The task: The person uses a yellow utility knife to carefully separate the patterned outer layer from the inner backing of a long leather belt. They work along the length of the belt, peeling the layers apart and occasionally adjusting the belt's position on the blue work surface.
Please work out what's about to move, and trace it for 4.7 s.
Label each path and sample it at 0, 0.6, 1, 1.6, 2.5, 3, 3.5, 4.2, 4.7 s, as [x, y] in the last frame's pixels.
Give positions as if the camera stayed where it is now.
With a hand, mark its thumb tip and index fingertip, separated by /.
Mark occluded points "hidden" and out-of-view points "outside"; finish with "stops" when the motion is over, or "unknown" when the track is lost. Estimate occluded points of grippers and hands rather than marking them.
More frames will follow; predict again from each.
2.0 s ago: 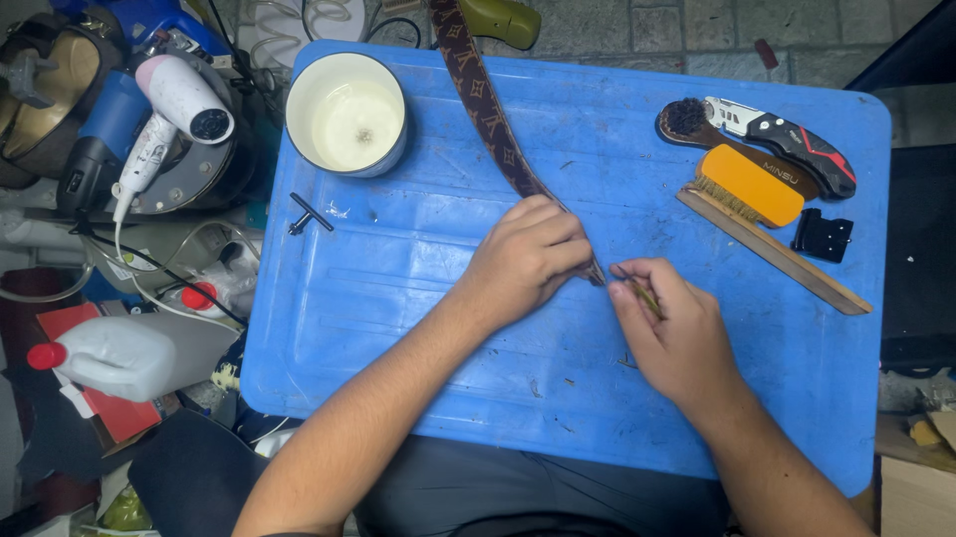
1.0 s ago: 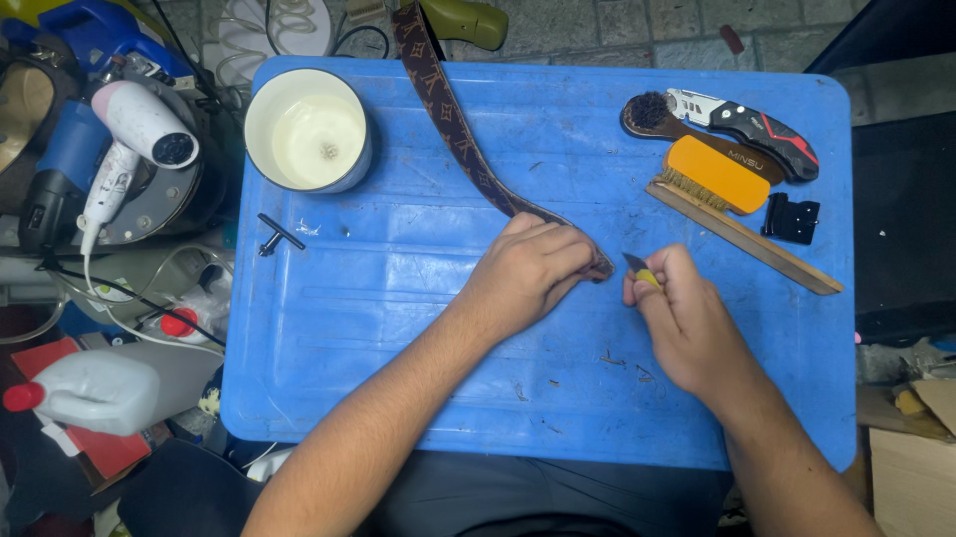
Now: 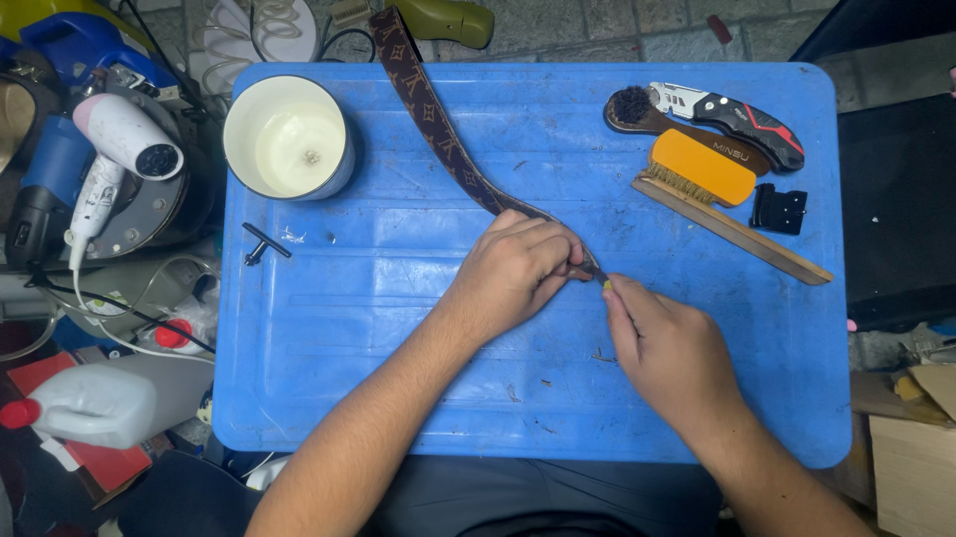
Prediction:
brown patterned leather belt: [451, 151] [453, 152] [458, 150] [467, 145] [457, 147] [474, 147] [521, 141] stops
yellow utility knife: [608, 286] [602, 282] [610, 290] [594, 286] [602, 313] [629, 265] [643, 270] [634, 279] [634, 274]
left hand: [578, 275]/[564, 268] [572, 278]/[572, 266] [567, 281]/[571, 265] [569, 273]/[572, 261] [559, 289]/[556, 280] [554, 309]/[541, 286] [567, 276]/[544, 276] [572, 292]/[573, 288] [571, 291]/[553, 296]
right hand: [608, 301]/[610, 284] [602, 295]/[606, 283] [602, 294]/[598, 298] [589, 294]/[576, 302] [596, 311]/[584, 316] [595, 269]/[582, 267] [609, 271]/[600, 255] [590, 290]/[583, 282] [590, 284]/[580, 275]

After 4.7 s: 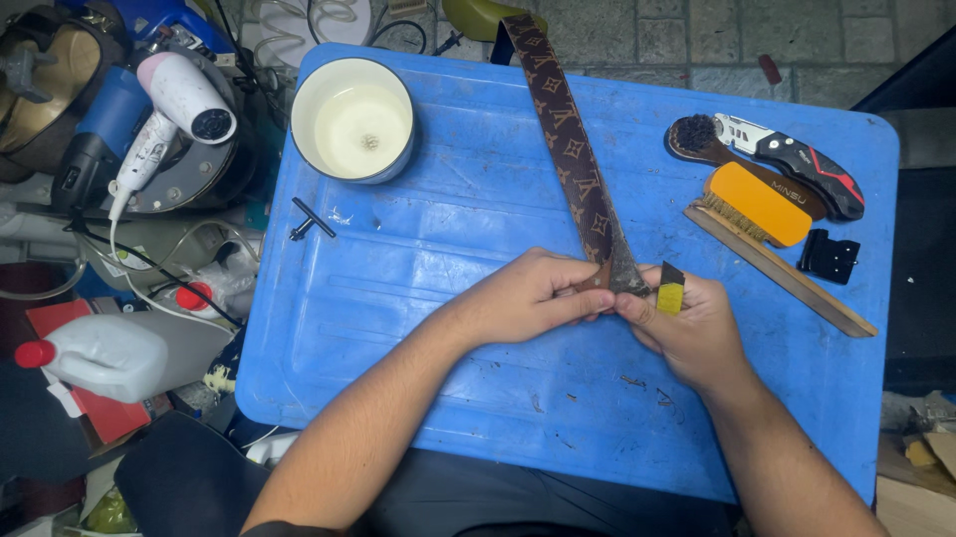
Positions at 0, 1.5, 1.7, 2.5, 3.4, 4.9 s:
brown patterned leather belt: [572, 152] [553, 155] [446, 161] [326, 179] [363, 370] [331, 384]
yellow utility knife: [669, 295] [735, 370] [734, 328] [599, 301] [623, 267] [576, 280]
right hand: [624, 300]/[614, 290] [689, 375]/[684, 363] [687, 329]/[679, 321] [558, 297]/[552, 290] [587, 271]/[590, 279] [579, 287]/[574, 280]

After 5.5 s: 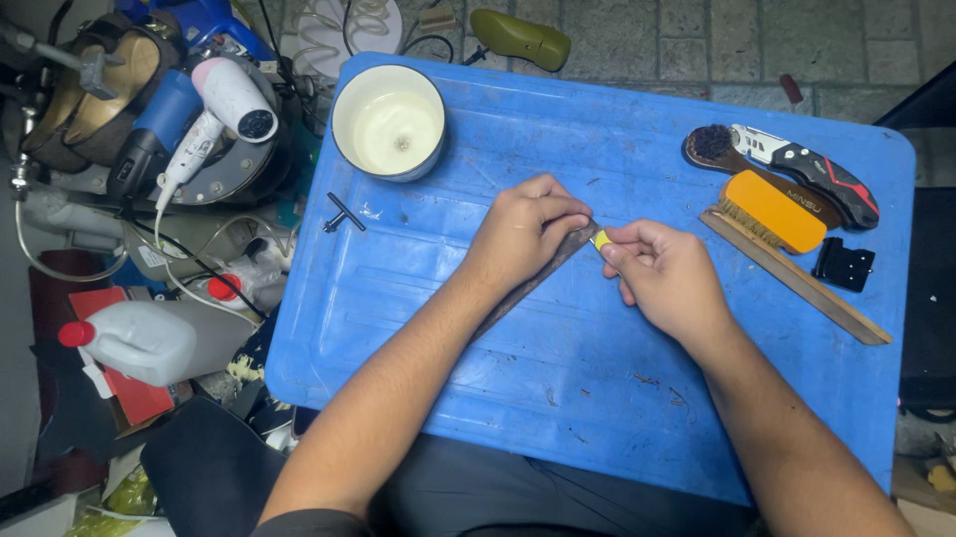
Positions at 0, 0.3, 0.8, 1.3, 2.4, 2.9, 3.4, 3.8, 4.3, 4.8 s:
brown patterned leather belt: [511, 301] [506, 303] [485, 311] [472, 320] [488, 323] [506, 286] [484, 300] [498, 296] [595, 215] [529, 281]
yellow utility knife: [602, 242] [597, 245] [600, 254] [579, 258] [551, 282] [551, 275] [540, 282] [552, 271] [602, 242] [601, 233]
left hand: [581, 221]/[585, 213] [578, 218]/[582, 210] [562, 212]/[564, 206] [568, 232]/[566, 215] [588, 200]/[585, 183] [605, 186]/[614, 167] [584, 194]/[581, 148] [494, 347]/[458, 305] [585, 254]/[559, 223] [536, 258]/[570, 224]
right hand: [606, 250]/[601, 241] [597, 261]/[591, 256] [603, 259]/[599, 250] [587, 266]/[581, 257] [559, 286]/[556, 282] [556, 286]/[553, 282] [550, 292]/[547, 286] [559, 279]/[557, 272] [606, 246]/[605, 238] [610, 245]/[609, 232]

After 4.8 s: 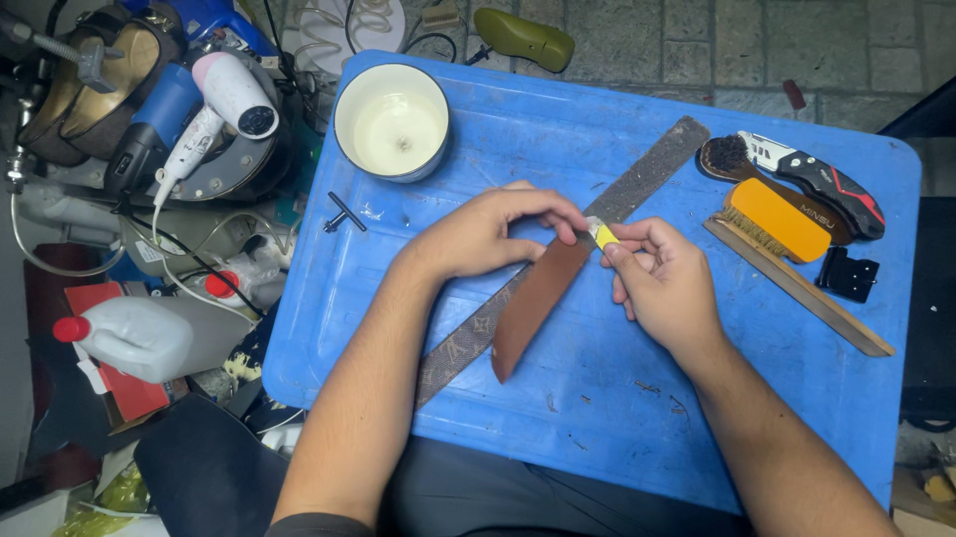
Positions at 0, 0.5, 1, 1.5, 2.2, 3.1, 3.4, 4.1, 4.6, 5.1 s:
brown patterned leather belt: [530, 283] [495, 298] [504, 285] [512, 270] [517, 267] [521, 273] [520, 252] [528, 244] [531, 238] [506, 259]
yellow utility knife: [603, 236] [593, 241] [573, 252] [582, 250] [566, 261] [551, 296] [565, 257] [546, 265] [509, 313] [533, 278]
left hand: [538, 260]/[572, 227] [537, 241]/[545, 234] [538, 226]/[546, 216] [539, 229]/[540, 224] [557, 231]/[541, 221] [561, 225]/[555, 207] [586, 177]/[569, 160] [597, 179]/[586, 161] [597, 177]/[582, 159] [471, 341]/[427, 313]
right hand: [612, 248]/[612, 235] [600, 248]/[595, 236] [576, 267]/[569, 252] [575, 256]/[576, 242] [565, 278]/[575, 236] [546, 305]/[546, 287] [553, 269]/[565, 248] [540, 284]/[552, 265] [510, 334]/[518, 314] [531, 298]/[536, 273]

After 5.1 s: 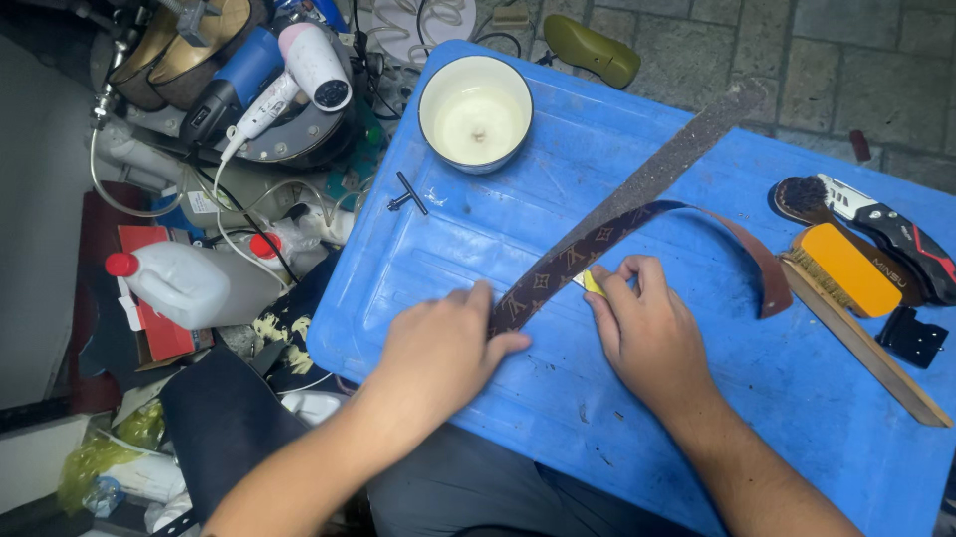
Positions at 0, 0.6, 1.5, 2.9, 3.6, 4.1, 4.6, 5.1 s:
brown patterned leather belt: [568, 260] [566, 281] [600, 252] [611, 243] [608, 243] [575, 271] [550, 289] [551, 282]
yellow utility knife: [592, 282] [609, 277] [607, 269] [604, 291] [588, 304] [610, 285] [635, 263] [600, 294]
left hand: [522, 335]/[480, 302] [497, 369]/[484, 354] [620, 222]/[612, 209] [616, 216]/[609, 218] [608, 216]/[607, 215] [603, 240]/[613, 186] [535, 310]/[557, 294] [545, 290]/[552, 283]
right hand: [586, 301]/[595, 278] [598, 286]/[607, 266] [616, 292]/[620, 269] [598, 312]/[604, 285] [593, 338]/[591, 298] [606, 315]/[606, 291] [618, 281]/[634, 248] [592, 307]/[597, 282]

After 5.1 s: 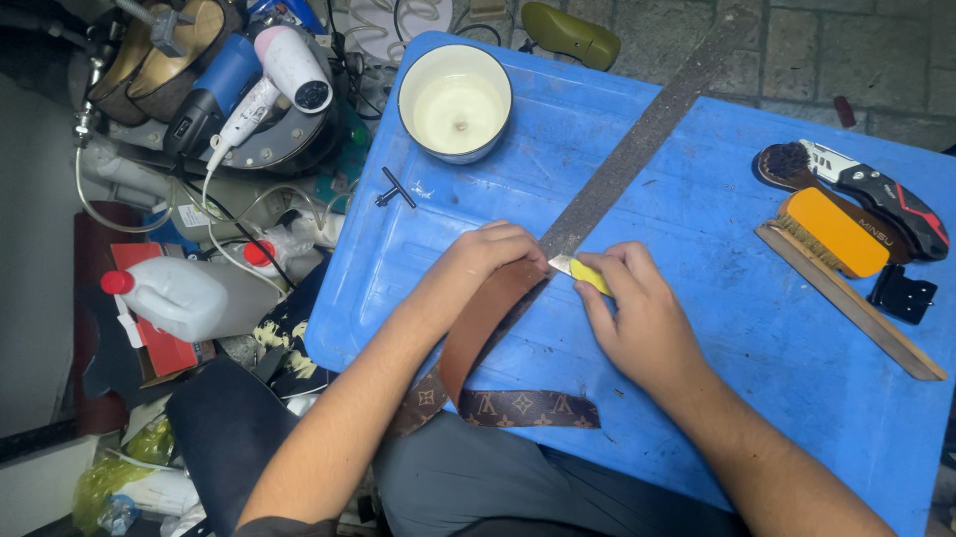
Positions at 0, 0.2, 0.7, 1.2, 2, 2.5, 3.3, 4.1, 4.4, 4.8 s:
brown patterned leather belt: [538, 265] [568, 242] [605, 209] [602, 217] [595, 223] [588, 225] [580, 241] [552, 249] [561, 246] [565, 242]
yellow utility knife: [587, 274] [611, 250] [631, 232] [634, 238] [619, 259] [609, 269] [578, 300] [586, 262] [590, 274] [580, 274]
left hand: [532, 274]/[540, 267] [573, 246]/[568, 235] [608, 207]/[614, 192] [601, 244]/[607, 208] [590, 247]/[593, 214] [591, 241]/[587, 213] [588, 254]/[573, 222] [563, 255]/[552, 242] [570, 243]/[556, 229] [577, 242]/[560, 227]
right hand: [580, 288]/[584, 263] [607, 262]/[611, 238] [620, 242]/[631, 223] [622, 250]/[635, 232] [624, 264]/[613, 254] [611, 274]/[603, 265] [583, 314]/[573, 304] [593, 276]/[585, 260] [594, 287]/[586, 274] [581, 288]/[575, 275]

